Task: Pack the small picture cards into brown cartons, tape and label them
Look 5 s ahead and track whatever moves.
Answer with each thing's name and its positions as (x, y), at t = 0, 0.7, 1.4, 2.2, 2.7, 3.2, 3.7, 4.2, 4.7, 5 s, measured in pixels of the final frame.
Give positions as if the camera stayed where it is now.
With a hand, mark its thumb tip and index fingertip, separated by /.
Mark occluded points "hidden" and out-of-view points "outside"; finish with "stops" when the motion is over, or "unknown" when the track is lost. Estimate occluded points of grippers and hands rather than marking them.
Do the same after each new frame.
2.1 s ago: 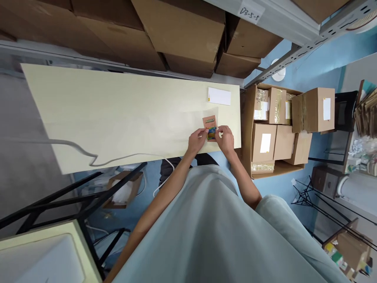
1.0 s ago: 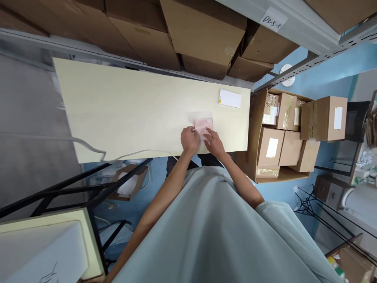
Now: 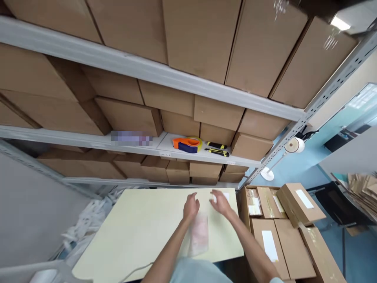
small orange picture card: (200, 233) (200, 233) (200, 233) (200, 233) (200, 233) (200, 233) (200, 233) (200, 233) (200, 233) (205, 228)
translucent white foam wrap: (199, 234) (199, 234) (196, 234) (198, 233) (199, 234) (201, 232) (201, 232) (201, 232) (203, 228) (204, 227)
slim yellow and black utility knife: (217, 152) (215, 153) (203, 223) (196, 223) (196, 244) (197, 270) (219, 174) (215, 151) (219, 153) (219, 153)
left hand: (195, 202)/(197, 194) (191, 176)/(197, 168) (186, 222)/(190, 219) (190, 216)/(187, 217) (190, 215)/(187, 216) (189, 218)/(188, 216) (200, 174)/(203, 171) (202, 164)/(205, 161) (190, 234)/(193, 231) (198, 238)/(197, 235)
right hand: (210, 202)/(208, 194) (218, 158)/(217, 154) (201, 228)/(202, 219) (196, 226)/(195, 220) (198, 253)/(195, 243) (202, 276)/(197, 266) (220, 178)/(220, 172) (218, 153)/(216, 151) (214, 227)/(215, 223) (209, 230)/(211, 233)

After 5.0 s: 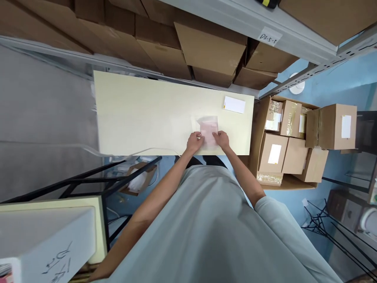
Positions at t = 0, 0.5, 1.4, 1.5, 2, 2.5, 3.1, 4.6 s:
small orange picture card: (209, 131) (213, 136) (78, 102) (62, 106) (74, 99) (99, 95) (107, 95) (107, 95)
translucent white foam wrap: (209, 132) (212, 137) (31, 92) (27, 97) (63, 95) (96, 93) (107, 94) (107, 94)
left hand: (203, 137)/(202, 134) (209, 134)/(204, 136) (74, 101)/(90, 94) (48, 98)/(53, 87) (66, 105)/(65, 98) (92, 102)/(89, 93) outside outside
right hand: (213, 133)/(215, 135) (217, 136)/(222, 139) (75, 94)/(102, 100) (57, 91)/(89, 101) (72, 94)/(88, 92) (93, 95)/(109, 90) outside outside

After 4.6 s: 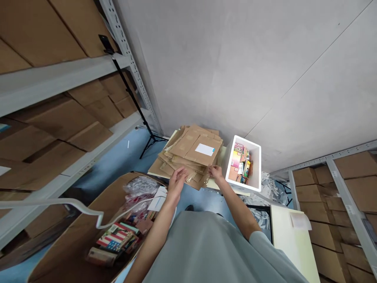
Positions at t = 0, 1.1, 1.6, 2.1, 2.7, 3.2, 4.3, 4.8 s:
small brown carton with white label: (197, 146) (328, 248) outside outside outside (339, 282) outside (331, 280)
left hand: (186, 171)/(185, 168) (313, 225)/(304, 217) outside (340, 266)/(327, 255) (320, 266)/(318, 256) (328, 256)/(324, 256) (325, 268)/(328, 262) (325, 264)/(318, 257)
right hand: (207, 161)/(210, 167) outside outside outside outside outside outside outside

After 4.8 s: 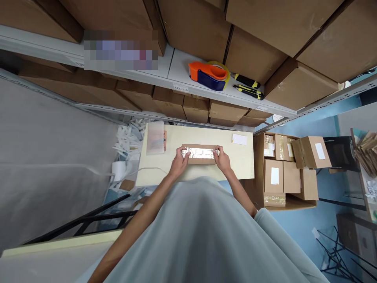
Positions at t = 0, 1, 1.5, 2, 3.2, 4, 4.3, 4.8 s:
orange and blue tape dispenser: (209, 75) (209, 75) (209, 75) hidden (191, 165) (193, 174) (209, 168) (206, 147)
left hand: (189, 152)/(186, 150) (191, 149)/(191, 146) (195, 129)/(197, 125) (191, 97)/(194, 88) (153, 178)/(162, 168) (163, 175)/(169, 176) (162, 162)/(165, 164) (177, 143)/(174, 146)
right hand: (214, 152)/(214, 150) (215, 152)/(215, 151) (212, 124)/(212, 122) unknown

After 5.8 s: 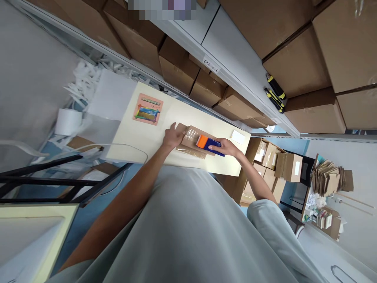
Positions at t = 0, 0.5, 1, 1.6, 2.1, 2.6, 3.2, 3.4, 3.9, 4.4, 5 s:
small brown carton with white label: (193, 141) (196, 144) (203, 145) (204, 145) (213, 151) (204, 151) (204, 151) (205, 148) (204, 148) (203, 148) (209, 143)
orange and blue tape dispenser: (210, 145) (211, 146) (241, 161) (225, 154) (238, 139) (249, 60) (247, 70) stops
left hand: (185, 132)/(182, 130) (189, 133)/(188, 132) (192, 135)/(192, 135) (197, 135)/(195, 139) (215, 129)/(216, 117) (242, 88)/(257, 69) (188, 125)/(184, 113) (189, 138)/(185, 132) (196, 137)/(189, 139) (195, 137)/(192, 133) (188, 148)/(185, 140)
right hand: (207, 147)/(215, 149) (205, 149)/(213, 149) (236, 164)/(242, 165) (223, 157)/(227, 156) (237, 141)/(238, 143) (250, 78)/(249, 68) (235, 124)/(243, 114) (213, 152)/(221, 147) (217, 148)/(216, 147) (216, 147)/(216, 145) (218, 157)/(218, 152)

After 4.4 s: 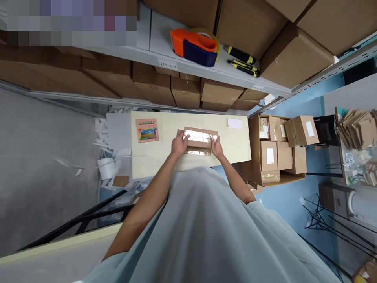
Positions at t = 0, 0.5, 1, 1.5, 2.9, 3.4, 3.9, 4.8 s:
translucent white foam wrap: (119, 130) (119, 130) (119, 130) (119, 130) (119, 130) (119, 130) (126, 129) (139, 126)
small brown carton with white label: (199, 141) (199, 133) (199, 140) (196, 140) (194, 139) stops
left hand: (189, 135)/(187, 133) (186, 145)/(182, 140) (183, 136)/(180, 132) (170, 143)/(176, 145) (186, 149)/(188, 149) (110, 126)/(95, 130) unknown
right hand: (212, 137)/(214, 136) (215, 144)/(216, 140) (214, 135)/(214, 134) (218, 142)/(215, 147) (209, 130)/(206, 129) unknown

